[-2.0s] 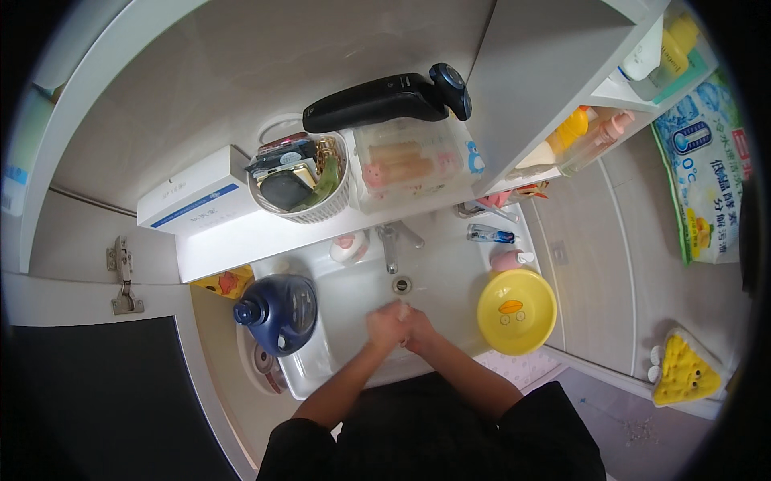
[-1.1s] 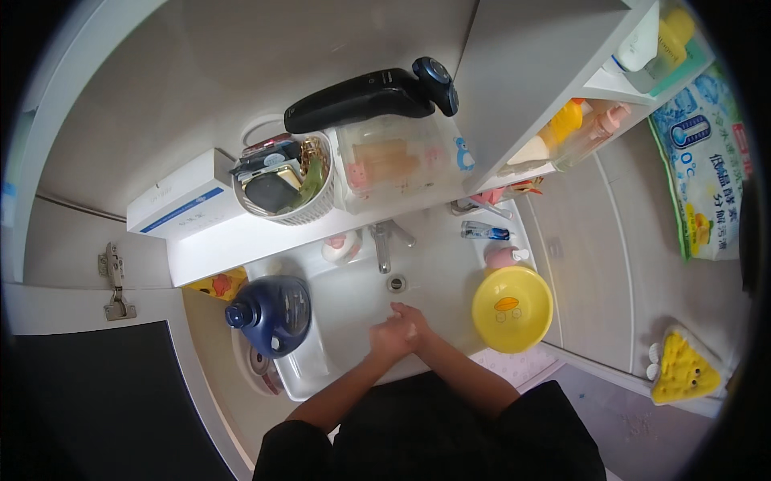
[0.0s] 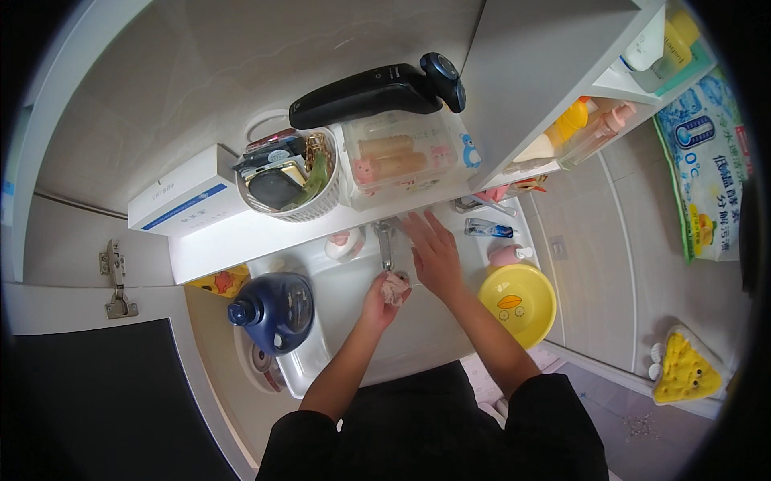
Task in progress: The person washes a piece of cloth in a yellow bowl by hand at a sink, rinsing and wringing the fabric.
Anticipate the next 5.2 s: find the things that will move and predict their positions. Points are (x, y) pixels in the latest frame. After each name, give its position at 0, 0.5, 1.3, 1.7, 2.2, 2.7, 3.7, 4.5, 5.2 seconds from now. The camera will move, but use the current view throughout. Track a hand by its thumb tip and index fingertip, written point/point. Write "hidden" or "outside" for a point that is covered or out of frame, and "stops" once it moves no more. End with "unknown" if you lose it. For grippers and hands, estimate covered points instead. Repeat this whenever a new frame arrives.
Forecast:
left hand: (384, 273)/(396, 273) (384, 272)/(395, 273) (387, 273)/(398, 275) (379, 267)/(392, 276) (382, 271)/(394, 274) (369, 279)/(387, 271) (383, 273)/(396, 269) (392, 280)/(392, 274) (386, 269)/(391, 274)
right hand: (420, 251)/(409, 225) (412, 235)/(395, 223) (410, 234)/(392, 222) (423, 270)/(422, 238) (390, 275)/(387, 268) (371, 275)/(380, 284) (425, 310)/(426, 288) (472, 324)/(476, 308) (499, 326)/(506, 311)

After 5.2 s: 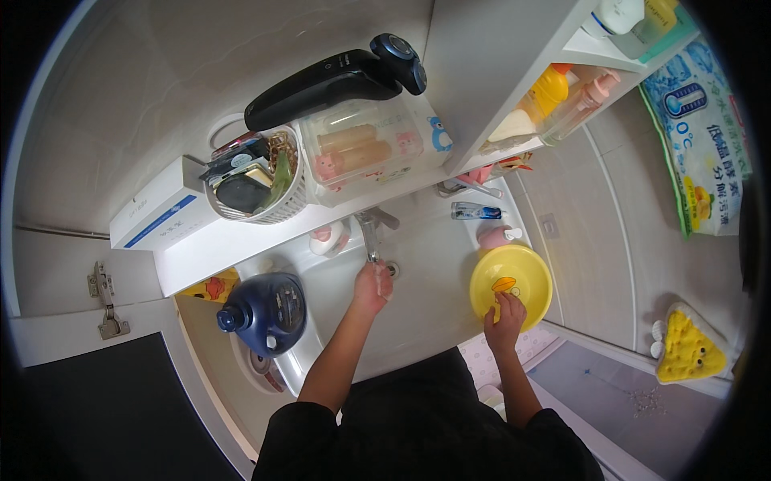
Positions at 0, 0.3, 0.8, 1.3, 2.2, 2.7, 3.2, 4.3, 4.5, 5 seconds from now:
yellow plastic duck bowl: (511, 286) (511, 286) (511, 290) (474, 304) (406, 295) (394, 297) (382, 306) (398, 300) (391, 299) (387, 292)
small pale pink cloth: (379, 280) (380, 281) (382, 279) (380, 282) (354, 324) (354, 333) (352, 327) (361, 338) stops
left hand: (374, 260)/(379, 265) (372, 259)/(378, 268) (367, 257)/(385, 253) (370, 258)/(379, 267) (356, 296)/(364, 292) (357, 306)/(360, 297) (344, 296)/(354, 295) (363, 321)/(360, 300) (359, 319)/(354, 300) (357, 313)/(353, 298)
right hand: (494, 310)/(499, 294) (510, 308)/(521, 291) (525, 315)/(537, 304) (500, 328)/(508, 306) (441, 304)/(441, 286) (433, 292)/(434, 290) (415, 309)/(418, 307) (375, 323)/(369, 300) (381, 306)/(390, 284) (375, 340)/(377, 324)

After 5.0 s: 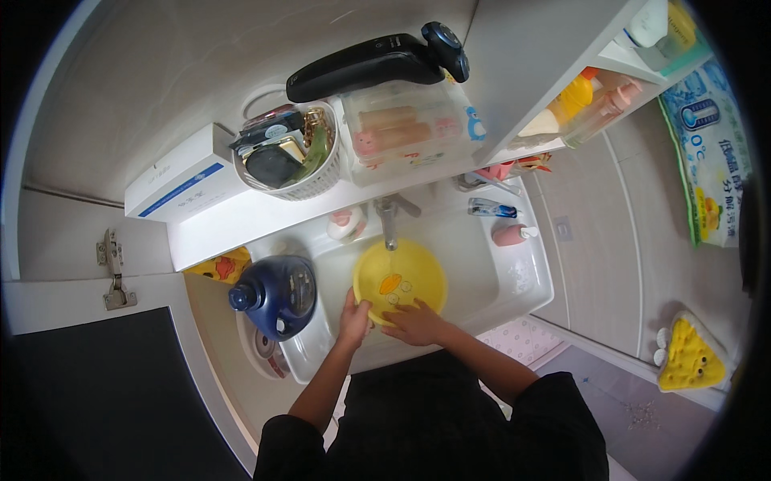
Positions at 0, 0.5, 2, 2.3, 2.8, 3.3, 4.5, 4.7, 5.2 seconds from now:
yellow plastic duck bowl: (400, 283) (400, 284) (506, 298) (515, 290) (520, 287) stops
small pale pink cloth: (370, 326) (370, 324) (390, 273) (388, 274) (392, 270) (393, 268) (396, 279) (395, 276) (390, 266)
left hand: (367, 302)/(364, 288) (367, 298)/(370, 298) (385, 253)/(392, 256) (386, 253)/(392, 260) (380, 248)/(390, 252) (376, 258)/(392, 253) (381, 278)/(380, 284) (366, 271)/(371, 282) (374, 267)/(389, 266)
right hand: (384, 330)/(387, 315) (405, 324)/(412, 307) (498, 341)/(499, 338) (506, 334)/(509, 330) (511, 333)/(515, 317) (410, 299)/(409, 278) (419, 252)/(421, 257) (421, 251)/(423, 258) (388, 286)/(382, 271)

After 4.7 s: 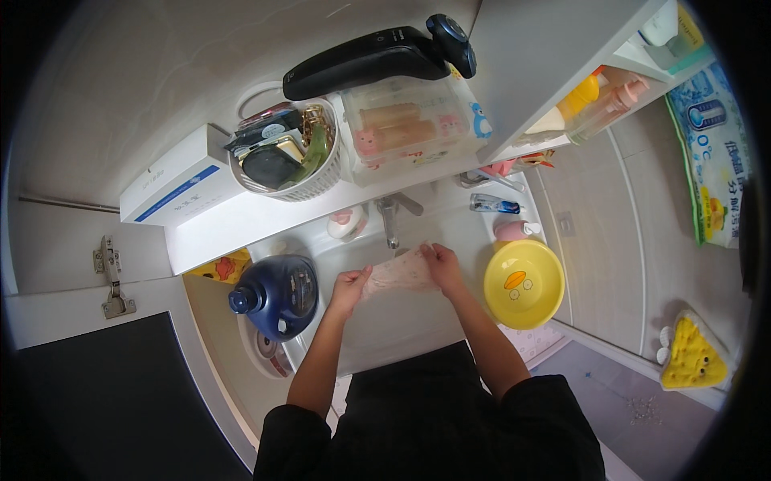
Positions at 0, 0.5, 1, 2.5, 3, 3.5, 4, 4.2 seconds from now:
left hand: (370, 268)/(374, 279) (378, 264)/(392, 263) (385, 261)/(384, 255) (367, 259)/(377, 266) (376, 272)/(384, 270) (394, 273)/(384, 251) (390, 278)/(379, 267) (397, 273)/(389, 261)
right hand: (425, 248)/(426, 255) (392, 284)/(386, 268) (404, 249)/(393, 251) (407, 261)/(413, 265) (420, 251)/(418, 252) (403, 284)/(396, 269) (410, 269)/(418, 263) (407, 259)/(416, 250)

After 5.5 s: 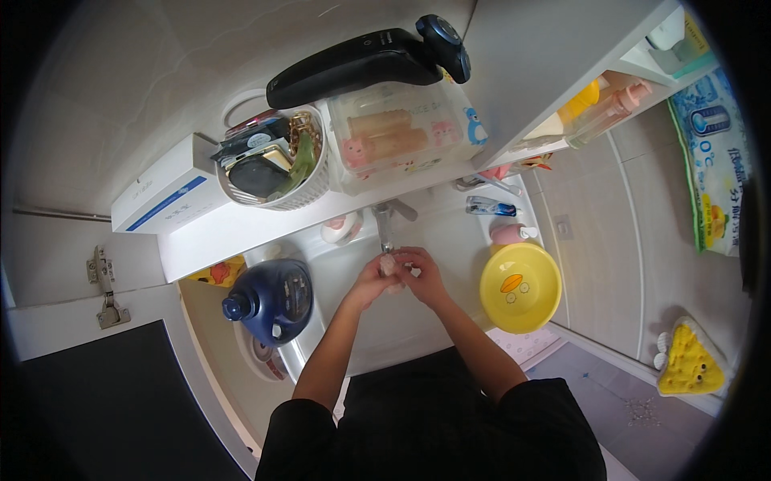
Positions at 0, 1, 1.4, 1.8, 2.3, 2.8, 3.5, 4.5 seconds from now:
small pale pink cloth: (388, 265) (391, 277) (391, 273) (389, 270) (395, 287) (395, 305) hidden (387, 308)
left hand: (399, 275)/(401, 254) (381, 247)/(393, 256) (381, 246)/(398, 255) (370, 245)/(397, 251) (387, 258)/(402, 267) (381, 271)/(409, 269) (362, 276)/(377, 272) (369, 279)/(388, 276)
right hand: (398, 269)/(398, 255) (407, 277)/(410, 251) (415, 257)/(417, 223) (417, 255)/(412, 223) (402, 286)/(403, 258) (389, 306)/(389, 277) (396, 282)/(407, 290) (391, 303)/(384, 295)

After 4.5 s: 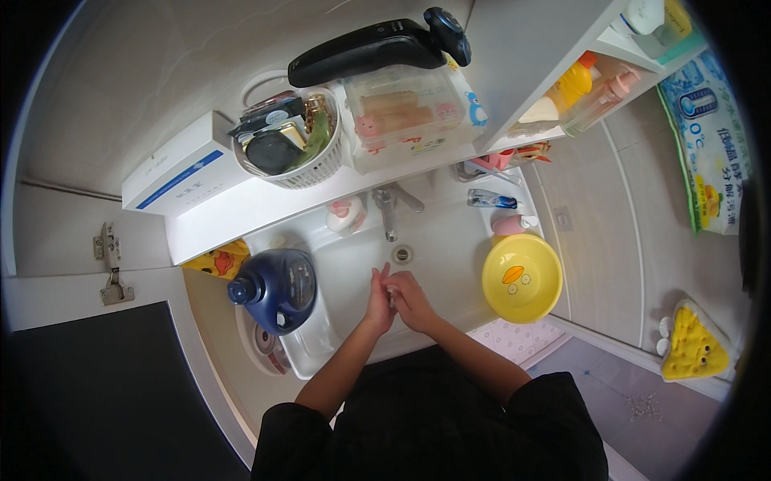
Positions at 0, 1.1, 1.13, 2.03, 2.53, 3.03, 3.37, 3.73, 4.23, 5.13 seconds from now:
small pale pink cloth: (390, 298) (398, 326) (397, 326) (408, 305) (406, 299) (405, 325) (412, 321) (411, 310) (408, 297) (403, 307)
left hand: (373, 270)/(391, 267) (412, 326)/(409, 325) (413, 327)/(410, 326) (408, 299)/(406, 281) (401, 302)/(393, 298) (413, 328)/(414, 338) (421, 335)/(422, 342) (414, 323)/(409, 323) (404, 292)/(403, 281) (401, 298)/(400, 288)
right hand: (395, 292)/(388, 284) (410, 310)/(403, 302) (410, 310)/(406, 303) (409, 316)/(410, 315) (410, 308)/(410, 293) (414, 307)/(401, 304) (409, 304)/(409, 300) (421, 303)/(423, 301) (405, 301)/(414, 301) (397, 320)/(400, 318)

